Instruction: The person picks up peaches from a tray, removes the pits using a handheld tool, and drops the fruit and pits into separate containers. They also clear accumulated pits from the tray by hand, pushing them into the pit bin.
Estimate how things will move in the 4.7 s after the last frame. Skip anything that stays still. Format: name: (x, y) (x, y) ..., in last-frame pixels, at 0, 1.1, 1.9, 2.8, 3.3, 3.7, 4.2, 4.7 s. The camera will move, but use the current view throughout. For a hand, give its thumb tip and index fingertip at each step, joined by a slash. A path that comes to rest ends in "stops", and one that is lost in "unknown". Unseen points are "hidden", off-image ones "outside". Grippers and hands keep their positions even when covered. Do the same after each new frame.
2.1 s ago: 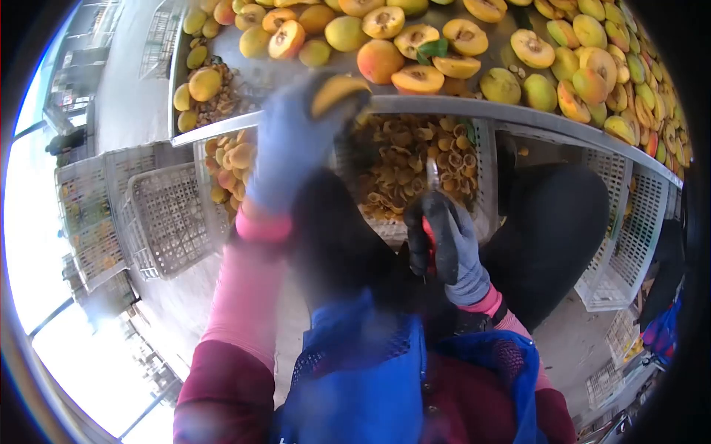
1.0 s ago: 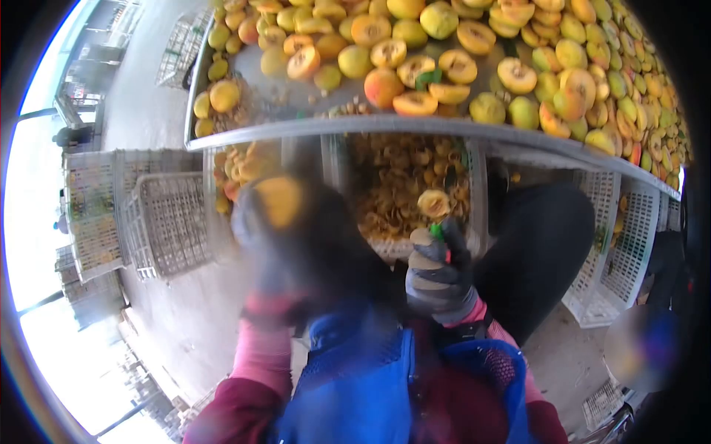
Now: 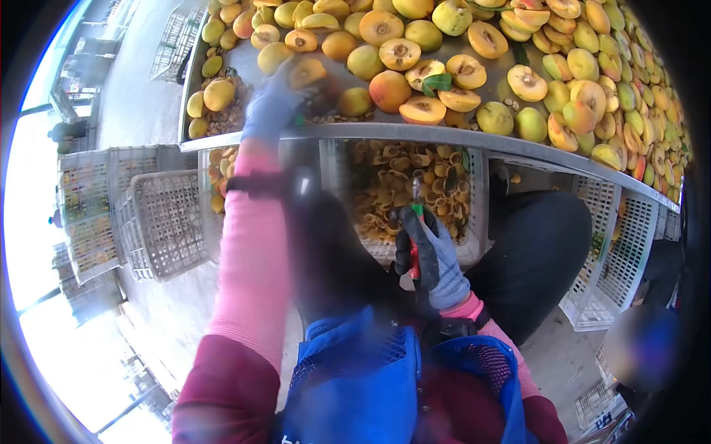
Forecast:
red-handled pitting tool: (417, 213) (411, 249) (416, 256) (416, 272) (411, 279) (437, 265) (402, 254) (436, 228)
orange-yellow peach half: (306, 73) (397, 220) (399, 238) (410, 238) (401, 251) (362, 237) hidden hidden
greenish peach half: (354, 102) (354, 102) (354, 102) (354, 102) (354, 102) (354, 102) (354, 102) (417, 192)
peach pit: hidden (396, 223) (407, 243) (417, 243) (409, 257) (428, 277) hidden hidden
left hand: (318, 88)/(296, 61) (385, 211)/(384, 187) (402, 233)/(398, 217) (418, 227)/(418, 209) (409, 240)/(415, 227) (375, 238)/(349, 217) (293, 136)/(269, 119) (417, 178)/(410, 167)
right hand: (412, 211)/(400, 212) (405, 257)/(411, 239) (408, 270)/(412, 246) (431, 252)/(409, 289) (424, 260)/(420, 301) (440, 251)/(430, 289) (410, 233)/(392, 250) (446, 222)/(428, 213)

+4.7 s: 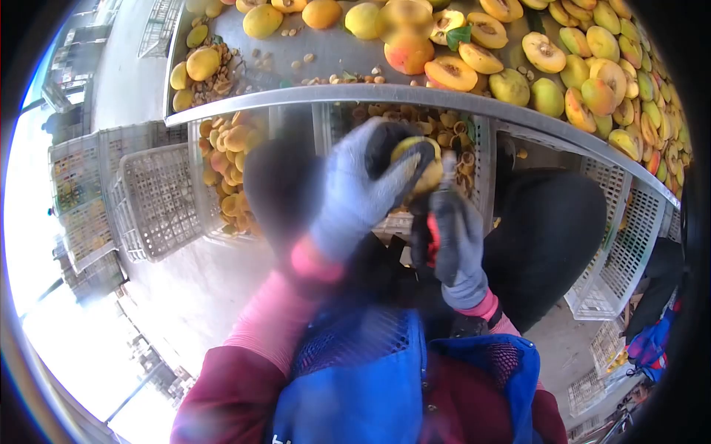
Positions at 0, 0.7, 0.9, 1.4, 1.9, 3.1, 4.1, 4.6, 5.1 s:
red-handled pitting tool: (439, 205) (431, 221) (435, 216) (404, 238) (408, 258) (404, 248) (461, 198) (425, 218) (428, 225)
greenish peach half: (418, 164) (388, 205) (406, 203) (392, 220) (401, 228) (277, 206) hidden hidden hidden
large red-blushed peach half: (409, 51) (409, 51) (409, 51) (409, 51) (409, 51) (409, 51) (417, 102) (411, 187) (419, 201)
peach pit: hidden (384, 211) (386, 217) (389, 231) (400, 243) (398, 221) hidden hidden hidden
left hand: (418, 147)/(409, 134) (381, 201)/(388, 181) (394, 211)/(399, 199) (381, 222)/(388, 198) (388, 231)/(393, 200) (276, 201)/(262, 184) (396, 83)/(411, 71) (388, 176)/(405, 152) (422, 191)/(427, 175)
right hand: (450, 199)/(429, 187) (410, 234)/(419, 212) (415, 229)/(424, 215) (406, 253)/(405, 229) (400, 272)/(405, 241) (420, 228)/(404, 271) (453, 206)/(428, 208) (415, 237)/(424, 197) (418, 239)/(420, 212)

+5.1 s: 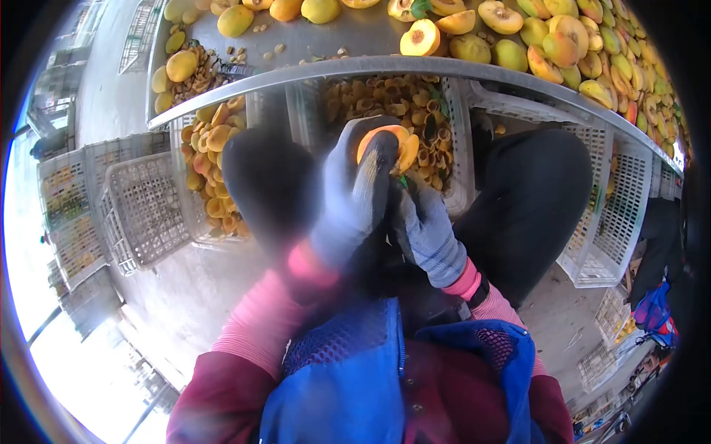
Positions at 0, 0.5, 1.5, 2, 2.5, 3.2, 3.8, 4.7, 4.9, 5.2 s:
red-handled pitting tool: (403, 181) (398, 204) (449, 150) (473, 108) (495, 69) (386, 144) (399, 167) (380, 226) (397, 222) (398, 196)
orange peach half: hidden hidden hidden hidden hidden (348, 109) (350, 163) (372, 183) (354, 184) (190, 178)
peach pit: hidden hidden hidden hidden hidden hidden (350, 165) (372, 191) (387, 190) hidden
left hand: (390, 138)/(395, 129) (384, 130)/(395, 123) (159, 166)/(155, 169) unknown
right hand: (395, 195)/(394, 171) (402, 182)/(385, 216) (459, 120)/(435, 156) unknown

